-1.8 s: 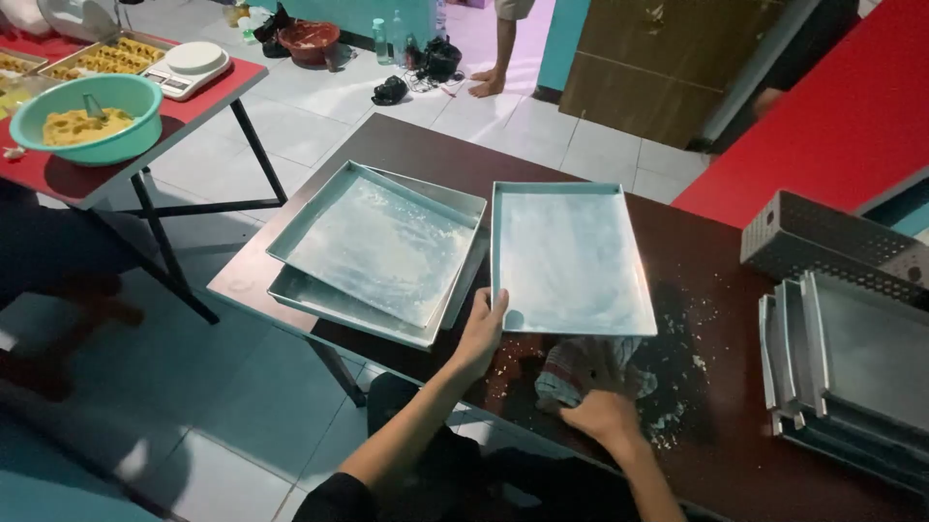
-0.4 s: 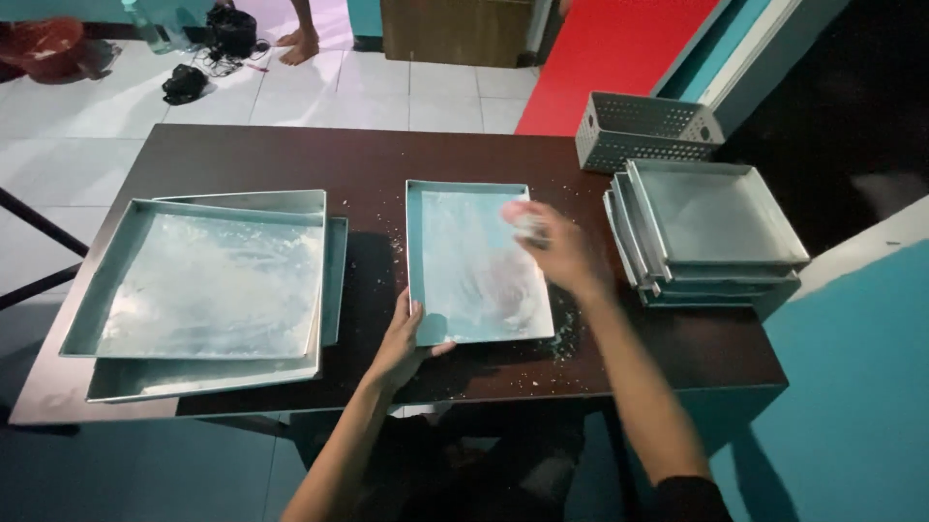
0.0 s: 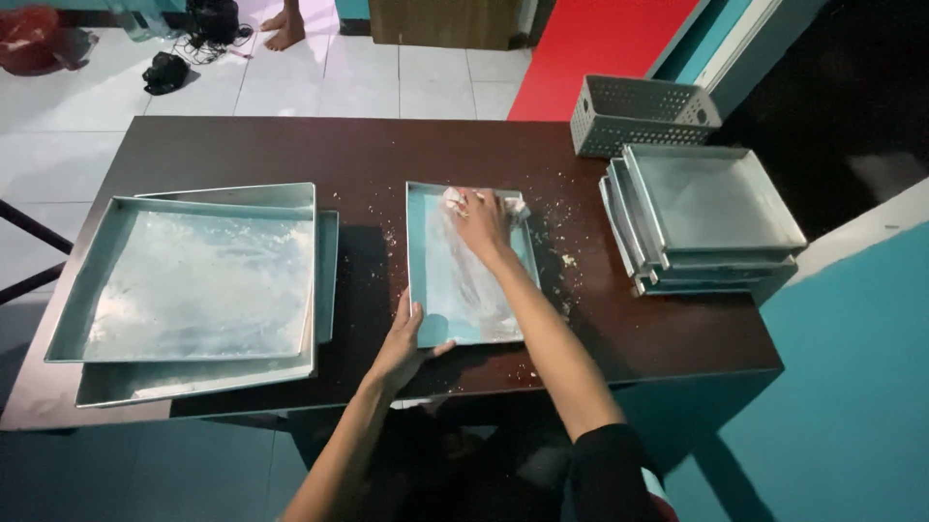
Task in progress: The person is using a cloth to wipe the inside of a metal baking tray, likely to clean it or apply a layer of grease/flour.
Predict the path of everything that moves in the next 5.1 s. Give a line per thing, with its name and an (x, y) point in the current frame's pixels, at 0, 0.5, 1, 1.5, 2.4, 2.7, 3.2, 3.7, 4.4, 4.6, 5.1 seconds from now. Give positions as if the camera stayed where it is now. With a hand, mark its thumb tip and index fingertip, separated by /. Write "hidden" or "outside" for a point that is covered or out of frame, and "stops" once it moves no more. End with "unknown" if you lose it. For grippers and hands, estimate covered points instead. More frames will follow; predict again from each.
white and red cloth: (476, 204) (442, 218) (441, 291) (426, 214) (430, 310) (442, 339) (497, 337) (440, 334) (418, 219) (415, 219) (501, 217)
left hand: (427, 297)/(419, 279) (414, 293)/(411, 279) (421, 298)/(406, 279) (415, 294)/(403, 276) (408, 288)/(412, 278) (421, 298)/(416, 282) (420, 292)/(416, 279) (425, 297)/(424, 276) (424, 323)/(409, 281) (418, 319)/(402, 285) (414, 318)/(400, 289)
right hand: (454, 213)/(461, 189) (427, 234)/(431, 218) (464, 315)/(440, 294) (431, 232)/(423, 217) (454, 318)/(423, 312) (465, 334)/(424, 340) (509, 341)/(483, 345) (463, 328)/(425, 337) (427, 236)/(416, 223) (417, 239)/(413, 222) (489, 227)/(492, 216)

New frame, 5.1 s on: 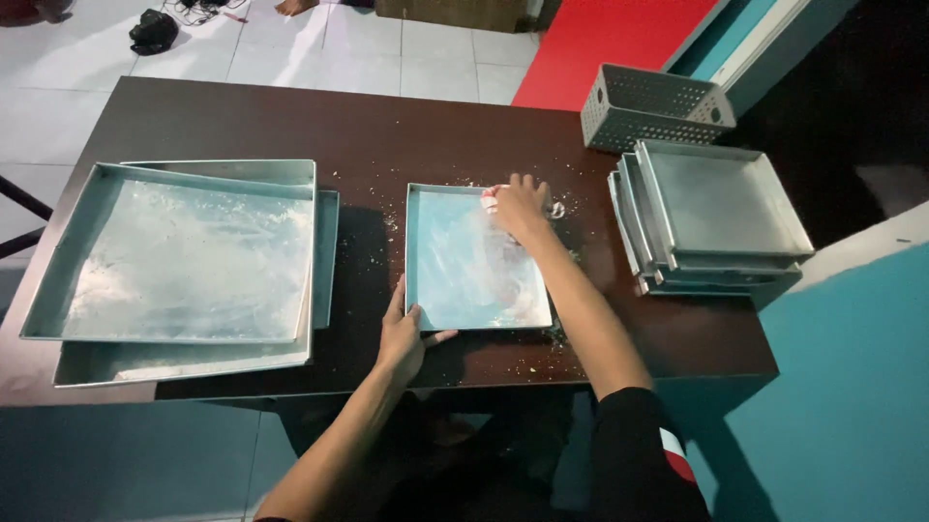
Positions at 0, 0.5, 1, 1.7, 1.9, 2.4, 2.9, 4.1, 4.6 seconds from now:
white and red cloth: (508, 203) (533, 213) (551, 277) (467, 325) (457, 327) (540, 322) (440, 302) (477, 264) (477, 312)
right hand: (496, 212)/(499, 201) (514, 222)/(519, 212) (530, 303)/(530, 297) (484, 331)/(473, 329) (452, 340)/(452, 334) (543, 329)/(536, 327) (451, 308)/(434, 295) (489, 279)/(461, 271) (478, 322)/(465, 308)

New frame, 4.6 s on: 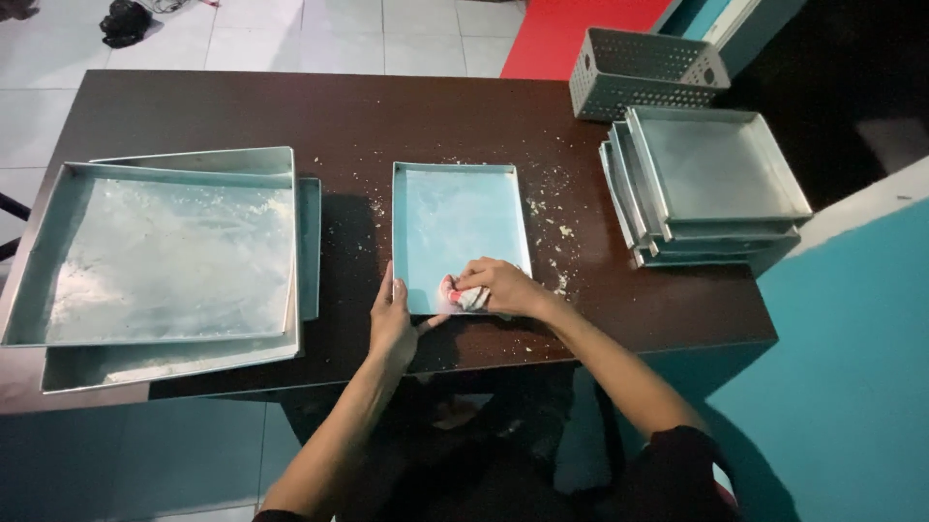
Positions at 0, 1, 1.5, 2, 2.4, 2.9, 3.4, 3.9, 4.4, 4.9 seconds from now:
white and red cloth: (469, 296) (424, 285) (484, 281) (466, 190) (459, 241) (474, 203) (411, 176) (434, 292) (501, 233) (529, 248)
left hand: (402, 275)/(395, 261) (419, 263)/(402, 251) (414, 289)/(392, 257) (412, 294)/(393, 260) (414, 287)/(391, 260) (415, 292)/(396, 262) (412, 290)/(398, 257) (420, 264)/(404, 251) (407, 283)/(391, 267) (405, 272)/(395, 251)
right hand: (470, 306)/(456, 293) (435, 310)/(425, 295) (506, 294)/(479, 287) (466, 203)/(459, 191) (468, 254)/(454, 244) (478, 220)/(476, 210) (411, 193)/(405, 181) (446, 298)/(424, 311) (524, 256)/(493, 239) (521, 268)/(515, 262)

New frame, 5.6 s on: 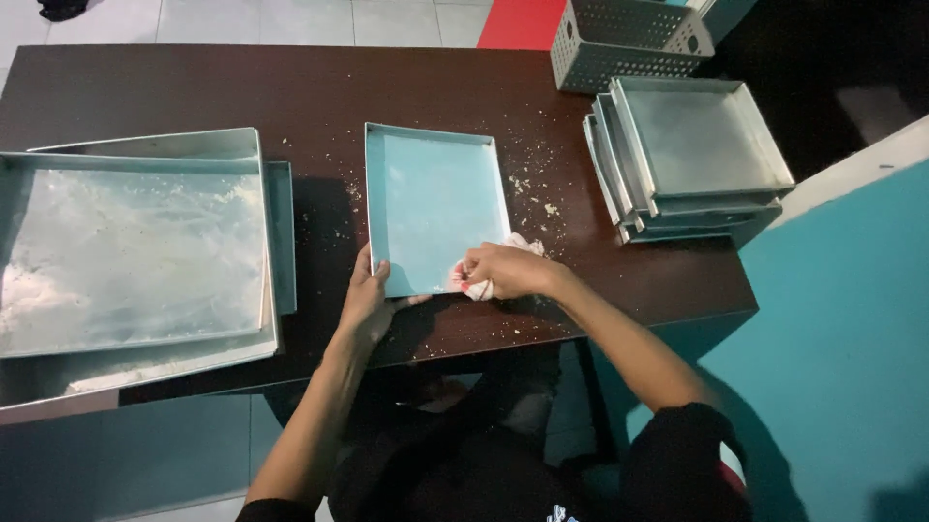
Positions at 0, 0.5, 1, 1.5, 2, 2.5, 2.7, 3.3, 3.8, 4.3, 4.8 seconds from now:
white and red cloth: (488, 276) (505, 254) (518, 232) (527, 203) (513, 285) (489, 245) (422, 252) (462, 262) (426, 269) (444, 265) (489, 262)
left hand: (387, 258)/(381, 238) (386, 263)/(378, 237) (403, 259)/(386, 227) (409, 262)/(393, 230) (403, 261)/(384, 230) (394, 257)/(378, 229) (397, 255)/(384, 230) (392, 246)/(384, 231) (400, 237)/(397, 233) (402, 232)/(393, 226) (406, 239)/(400, 229)
right hand: (487, 294)/(467, 290) (513, 268)/(500, 267) (513, 250)/(493, 239) (512, 225)/(505, 219) (523, 291)/(512, 285) (473, 250)/(473, 234) (406, 274)/(407, 256) (473, 288)/(454, 249) (449, 296)/(416, 264) (451, 286)/(429, 257) (496, 284)/(489, 256)

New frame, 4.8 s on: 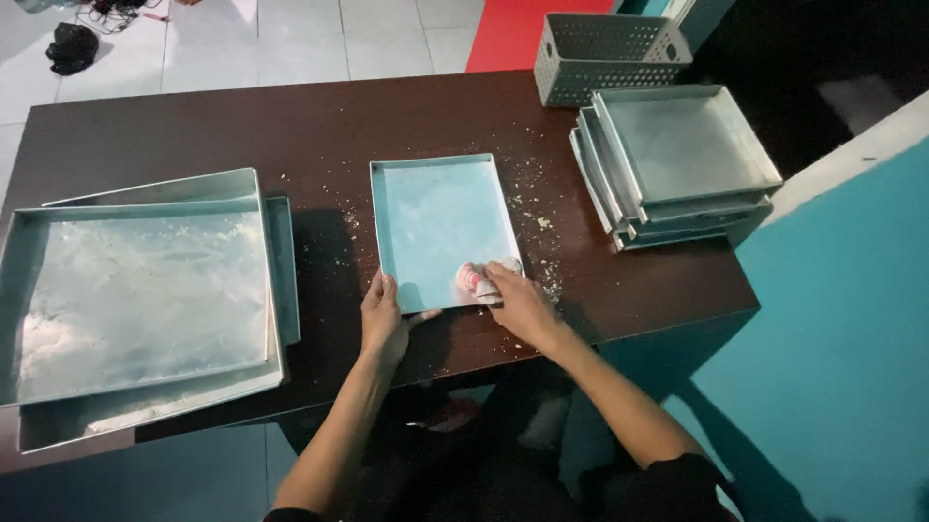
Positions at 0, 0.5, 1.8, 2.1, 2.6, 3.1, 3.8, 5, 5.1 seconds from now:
white and red cloth: (483, 280) (420, 295) (450, 166) (407, 217) (440, 282) (489, 275) (444, 242) (461, 177) (449, 179)
right hand: (492, 302)/(483, 274) (434, 319)/(412, 292) (458, 175)/(465, 169) (422, 244)/(406, 214) (461, 304)/(434, 282) (500, 294)/(488, 272) (450, 264)/(435, 234) (467, 184)/(470, 176) (455, 186)/(459, 181)

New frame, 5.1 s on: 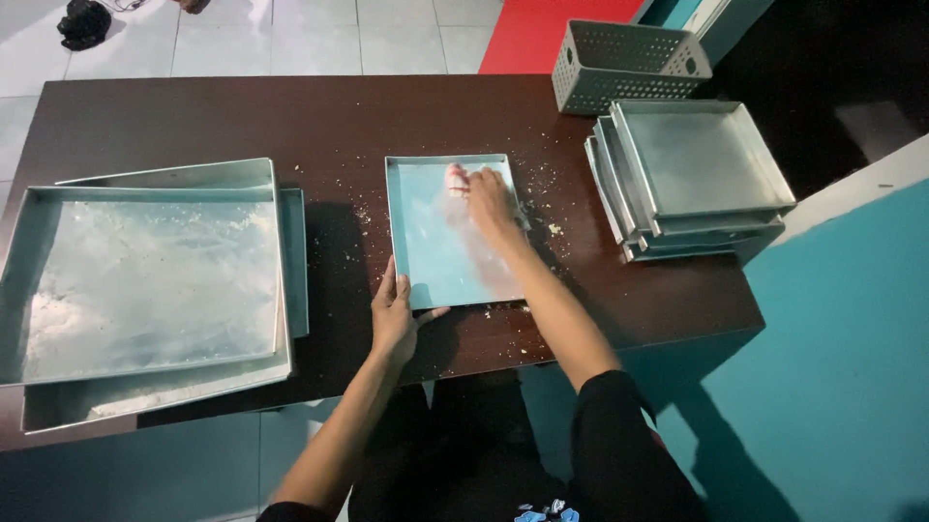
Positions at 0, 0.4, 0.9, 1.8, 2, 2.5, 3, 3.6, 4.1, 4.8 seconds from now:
white and red cloth: (463, 183) (461, 207) (469, 215) (452, 235) (450, 234) (474, 204) (436, 269) (425, 175) (441, 273) (479, 170)
left hand: (408, 271)/(396, 251) (404, 272)/(392, 255) (411, 267)/(400, 248) (407, 266)/(397, 250) (408, 268)/(397, 250) (410, 273)/(398, 252) (409, 273)/(397, 252) (405, 274)/(395, 252) (429, 276)/(414, 249) (412, 291)/(392, 255)
right hand: (468, 191)/(473, 186) (470, 230)/(463, 198) (463, 246)/(448, 227) (449, 280)/(444, 264) (451, 239)/(457, 224) (464, 221)/(476, 181) (431, 316)/(423, 260) (417, 195)/(412, 163) (457, 287)/(425, 261) (465, 182)/(487, 162)

